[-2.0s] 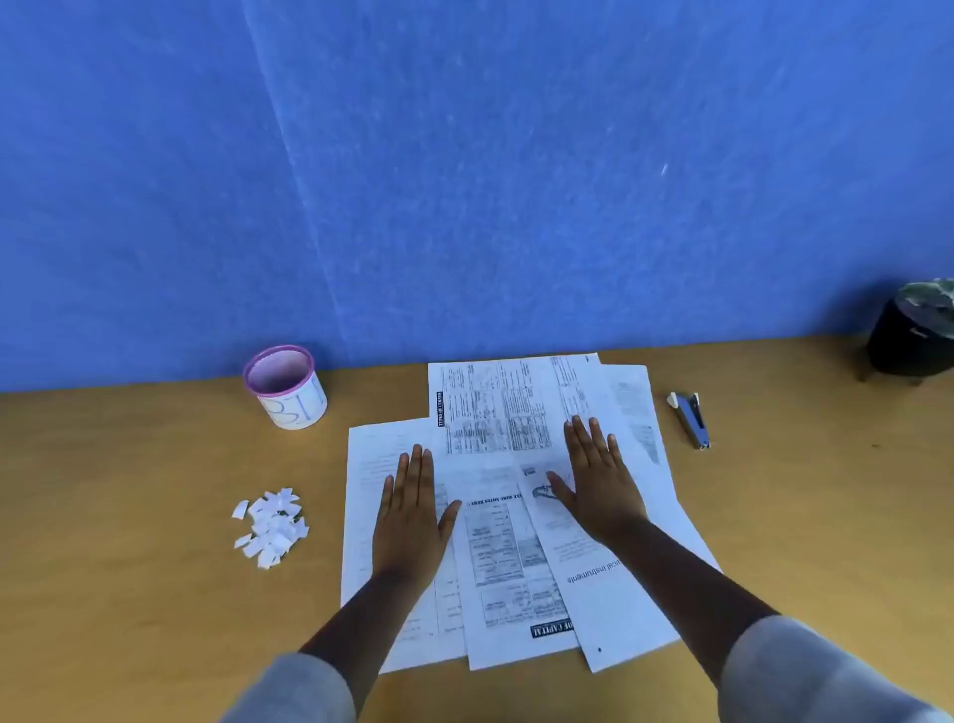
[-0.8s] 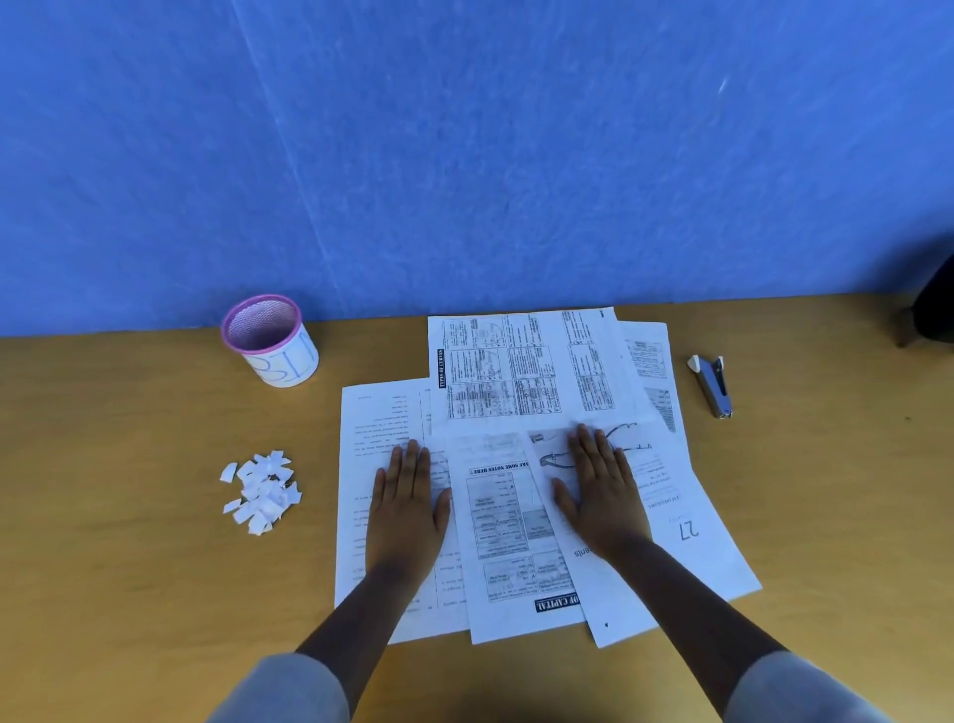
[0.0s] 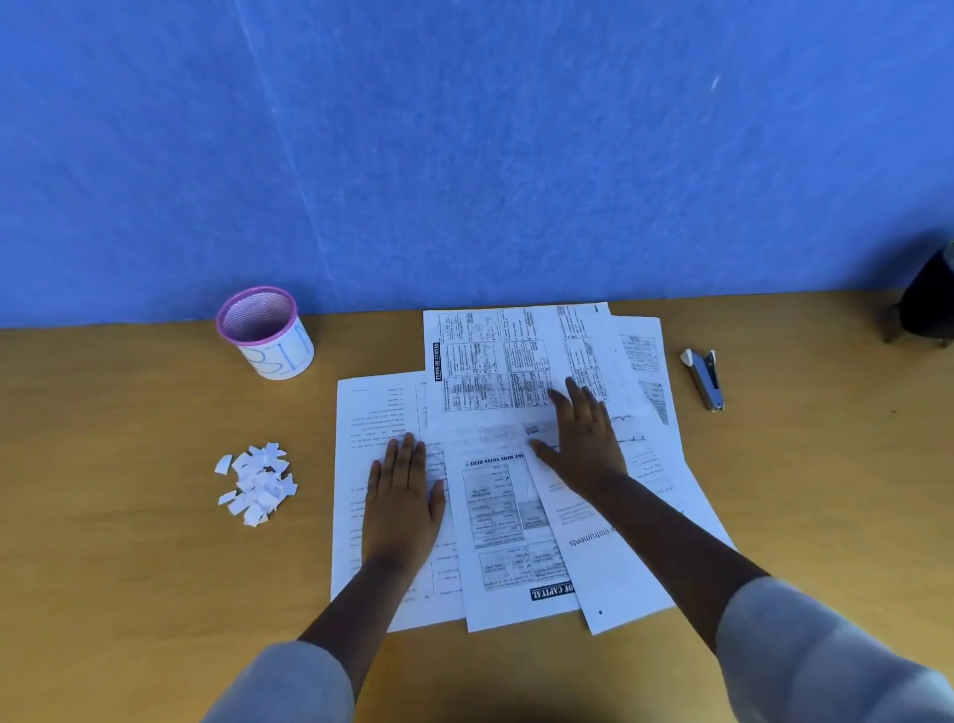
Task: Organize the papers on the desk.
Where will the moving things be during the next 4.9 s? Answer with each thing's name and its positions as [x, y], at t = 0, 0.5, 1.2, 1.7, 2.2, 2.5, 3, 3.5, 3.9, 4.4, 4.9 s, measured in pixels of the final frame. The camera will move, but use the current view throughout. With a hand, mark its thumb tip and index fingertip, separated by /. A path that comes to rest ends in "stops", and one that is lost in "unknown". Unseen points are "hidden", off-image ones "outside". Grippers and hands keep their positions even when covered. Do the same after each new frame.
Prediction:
printed sheet with black title bar and tables: [519, 361] [520, 358] [475, 362] [490, 435] [466, 468] [466, 473] [464, 476] [459, 458] [449, 453] [465, 433] [450, 392]
printed sheet with pyramid and instrument pictures: [619, 529] [619, 529] [619, 529] [619, 529] [619, 529] [656, 516] [658, 521] [635, 495] [656, 429] [702, 458] [622, 438]
left hand: [439, 478]/[416, 439] [437, 481]/[417, 445] [497, 436]/[492, 429] [430, 431]/[443, 434] [389, 454]/[394, 441] [390, 464]/[383, 446] [389, 466]/[380, 447] [395, 452]/[392, 429] [383, 451]/[387, 431] [404, 430]/[408, 410] [450, 403]/[457, 383]
right hand: [533, 435]/[556, 385] [535, 414]/[566, 386] [535, 400]/[553, 416] [552, 483]/[570, 447] [652, 492]/[720, 483] [650, 492]/[714, 488] [693, 460]/[704, 456] [682, 399]/[662, 379] [677, 334]/[681, 349] [694, 333]/[692, 349] [664, 350]/[646, 347]

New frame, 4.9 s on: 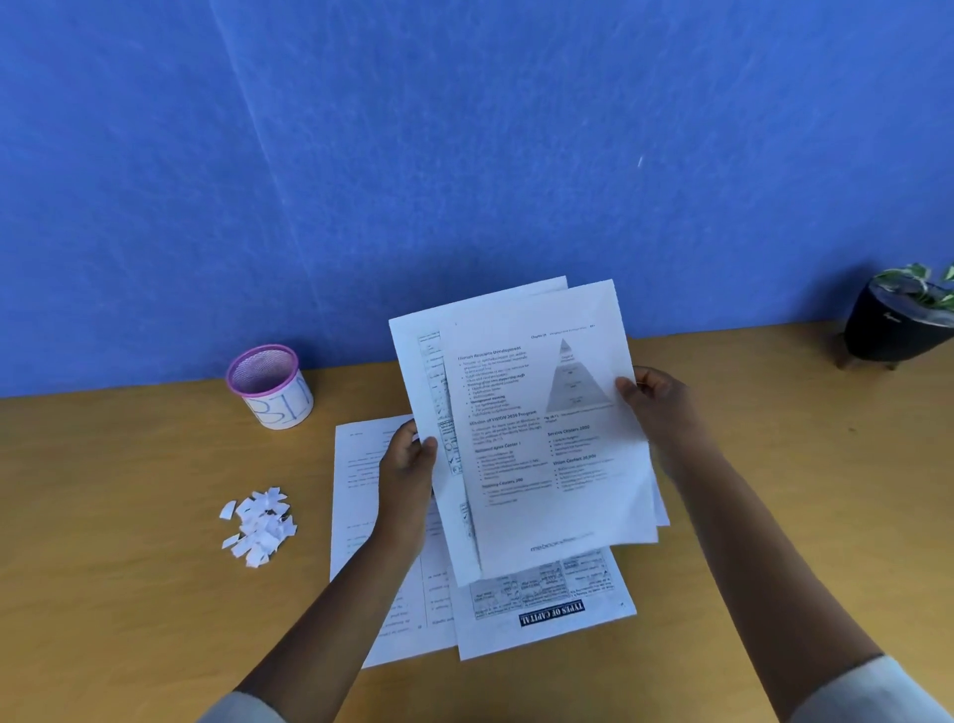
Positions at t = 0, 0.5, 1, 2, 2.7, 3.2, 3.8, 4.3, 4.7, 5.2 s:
printed sheet with black title bar and tables: [434, 425] [453, 523] hidden hidden hidden hidden hidden hidden hidden hidden
printed sheet with pyramid and instrument pictures: [549, 429] [526, 434] [525, 400] [433, 453] [434, 463] [418, 444] [443, 412] [439, 373] [432, 367] [417, 289]
printed sheet with three shaded tables: [579, 384] [579, 384] [579, 384] [579, 384] [577, 438] [575, 431] [526, 395] [538, 395] [529, 400] [485, 412]
left hand: [435, 436]/[440, 417] [449, 432]/[458, 417] [442, 413]/[454, 405] [359, 482]/[373, 484] [363, 496]/[376, 488] [351, 485]/[366, 481] [397, 461]/[409, 447] [473, 461]/[485, 444] [491, 444]/[479, 423] [415, 401]/[422, 385]
right hand: [620, 379]/[606, 378] [597, 384]/[593, 397] [603, 376]/[593, 371] [612, 527]/[624, 481] [619, 518]/[629, 494] [630, 497]/[627, 492] [569, 396]/[582, 383] [477, 409]/[487, 370] [466, 385]/[493, 353] [582, 358]/[588, 352]

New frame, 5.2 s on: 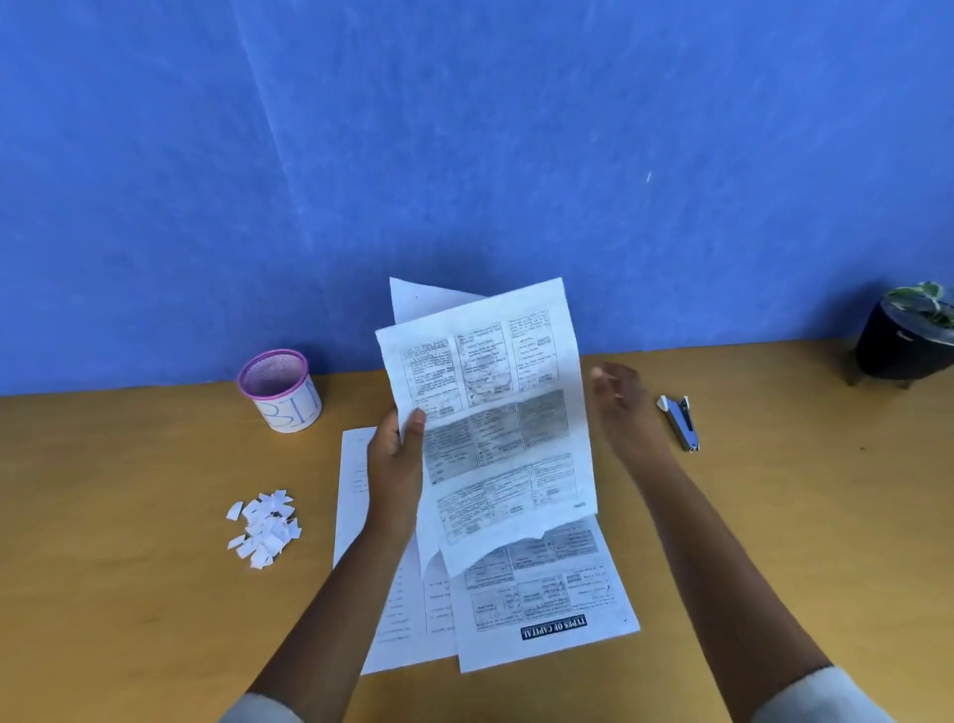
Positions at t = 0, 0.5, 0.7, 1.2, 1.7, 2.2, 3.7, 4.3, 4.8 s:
printed sheet with three shaded tables: [489, 420] [499, 437] [497, 406] [499, 405] [476, 400] [442, 410] [439, 419] [427, 379] [410, 393]
printed sheet titled Types of Capital: [537, 581] [537, 581] [537, 581] [537, 581] [537, 581] [545, 543] [563, 528] [663, 431] [669, 435]
left hand: [420, 408]/[428, 392] [430, 407]/[440, 397] [431, 399]/[428, 377] [447, 456]/[440, 436] [414, 439]/[420, 426] [389, 456]/[395, 450] [387, 461]/[393, 447] [369, 419]/[381, 407] [356, 426]/[369, 420]
right hand: [587, 369]/[594, 364] [571, 426]/[568, 415] [574, 419]/[570, 390] [565, 451]/[558, 431] [561, 521]/[595, 489] [595, 538]/[648, 521] [590, 548]/[601, 533] [670, 346]/[651, 334] [623, 315]/[597, 315]

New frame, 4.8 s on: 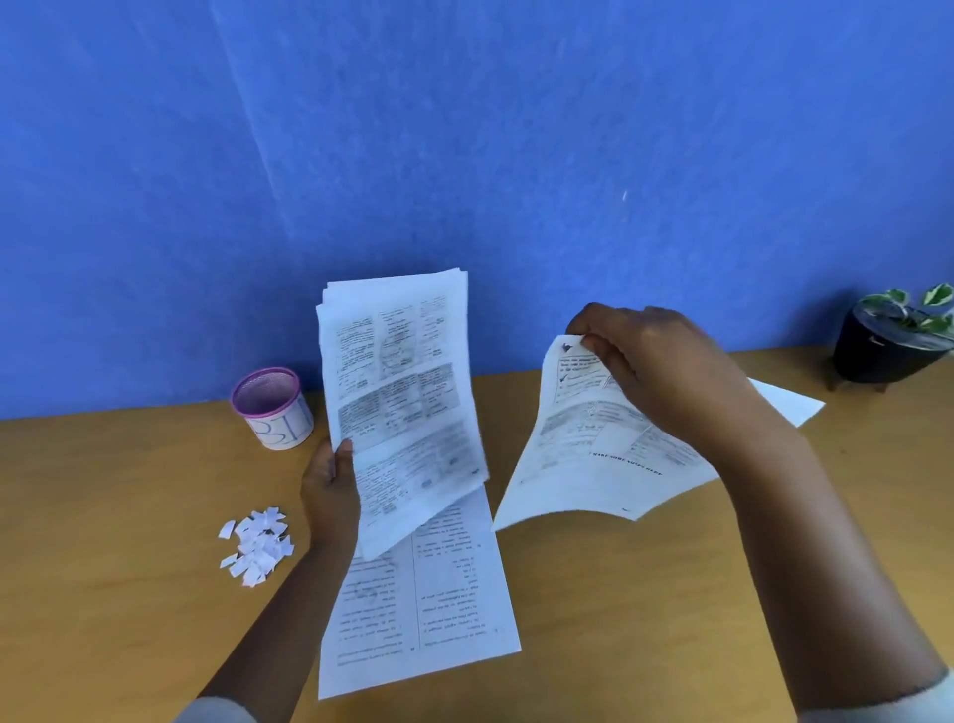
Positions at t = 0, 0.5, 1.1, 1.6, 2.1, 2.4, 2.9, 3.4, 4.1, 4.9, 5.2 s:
printed sheet with three shaded tables: [400, 407] [462, 414] [441, 389] [400, 371] hidden hidden hidden hidden hidden hidden hidden
printed sheet titled Types of Capital: [619, 432] [553, 459] [525, 445] [514, 422] [510, 467] [512, 460] [576, 449] [592, 455] [593, 460] [602, 473] [602, 456]
printed sheet with two text columns: [422, 574] [422, 574] [422, 574] [422, 574] [422, 574] [422, 574] [416, 563] [424, 521] [429, 528] [435, 415] [411, 376]
left hand: [346, 441]/[359, 435] [448, 459]/[461, 445] [476, 435]/[478, 420] [464, 435]/[461, 411] [472, 442]/[472, 432] [457, 431]/[459, 412] [468, 621]/[427, 558] [489, 643]/[468, 542] [497, 658]/[488, 560] [403, 431]/[418, 428] [357, 395]/[369, 381]
right hand: [597, 327]/[573, 327] [537, 336]/[541, 323] [527, 327]/[544, 269] [577, 395]/[570, 377] [567, 443]/[564, 418] [564, 461]/[565, 439] [618, 436]/[620, 423] [633, 444]/[634, 437] [632, 453]/[632, 451] [642, 457]/[642, 455] [650, 450]/[642, 441]

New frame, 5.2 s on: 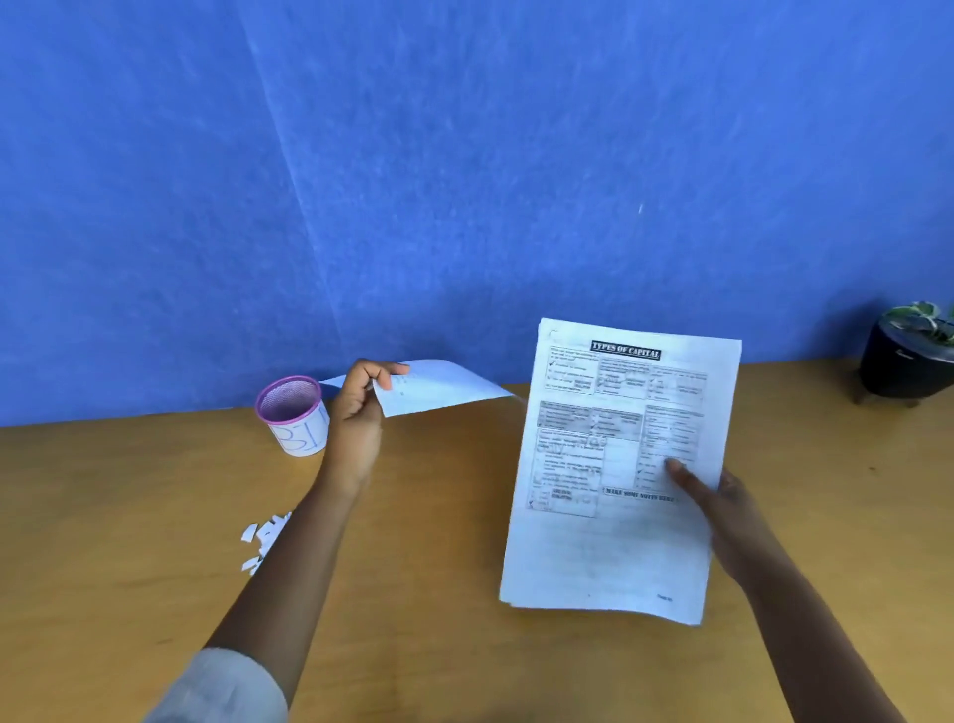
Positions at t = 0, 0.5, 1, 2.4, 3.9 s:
printed sheet titled Types of Capital: [619, 467] [619, 502] [605, 470] [560, 322] hidden
printed sheet with two text columns: [432, 385] [420, 393] [449, 454] [528, 486] [527, 460]
left hand: [377, 403]/[390, 390] [364, 380]/[359, 389] [398, 385]/[392, 395] [416, 383]/[470, 393] [466, 426]/[467, 406]
right hand: [667, 462]/[659, 453] [663, 485]/[661, 477] [644, 453]/[644, 439] [621, 408]/[600, 416] [586, 444]/[580, 419]

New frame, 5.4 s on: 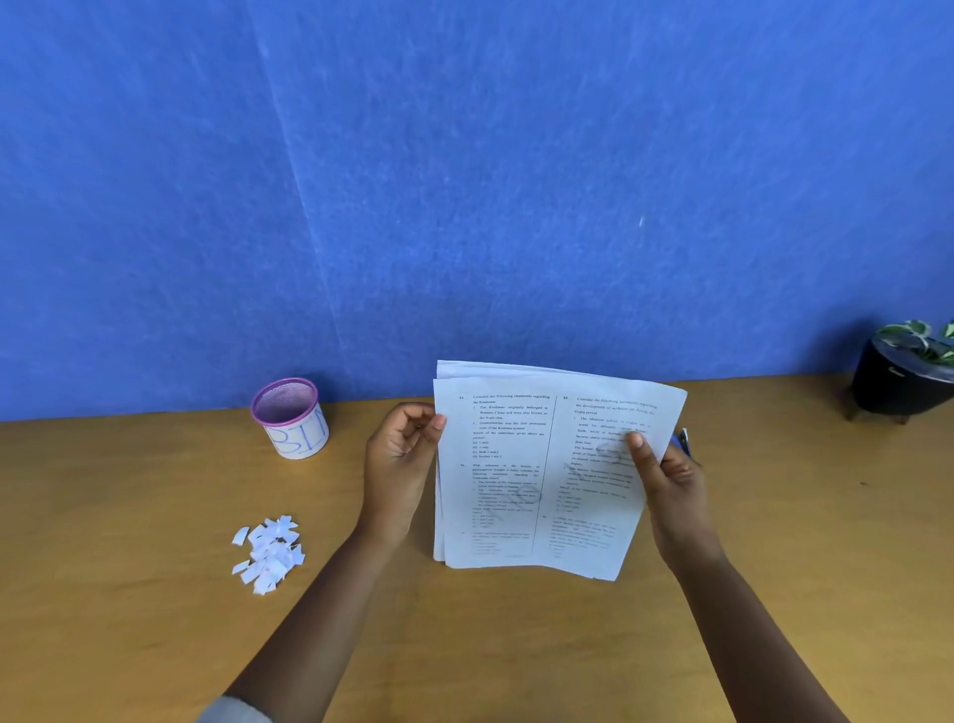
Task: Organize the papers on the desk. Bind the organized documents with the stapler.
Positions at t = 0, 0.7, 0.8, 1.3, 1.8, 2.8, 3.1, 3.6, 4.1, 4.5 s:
printed sheet with two text columns: [547, 477] [546, 474] [546, 475] [547, 478] [535, 487] [525, 494] [524, 499] [528, 502] [533, 509] [531, 516]
small blue stapler: [683, 444] [683, 444] [683, 444] [683, 444] [683, 444] [677, 444] [665, 446] [689, 379] [649, 371] [576, 383]
left hand: [441, 415]/[447, 414] [438, 412]/[442, 410] [438, 411]/[444, 410] [440, 413]/[450, 406] [437, 399]/[449, 397] [434, 415]/[445, 409] [431, 418]/[441, 414] [441, 413]/[453, 412] [462, 413]/[476, 413] [458, 416]/[472, 417]
right hand: [631, 439]/[607, 439] [638, 439]/[605, 441] [638, 440]/[606, 439] [638, 438]/[606, 441] [623, 452]/[600, 441] [671, 483]/[673, 462] [674, 472]/[673, 463] [710, 400]/[703, 390] [684, 360]/[649, 359] [578, 386]/[574, 359]

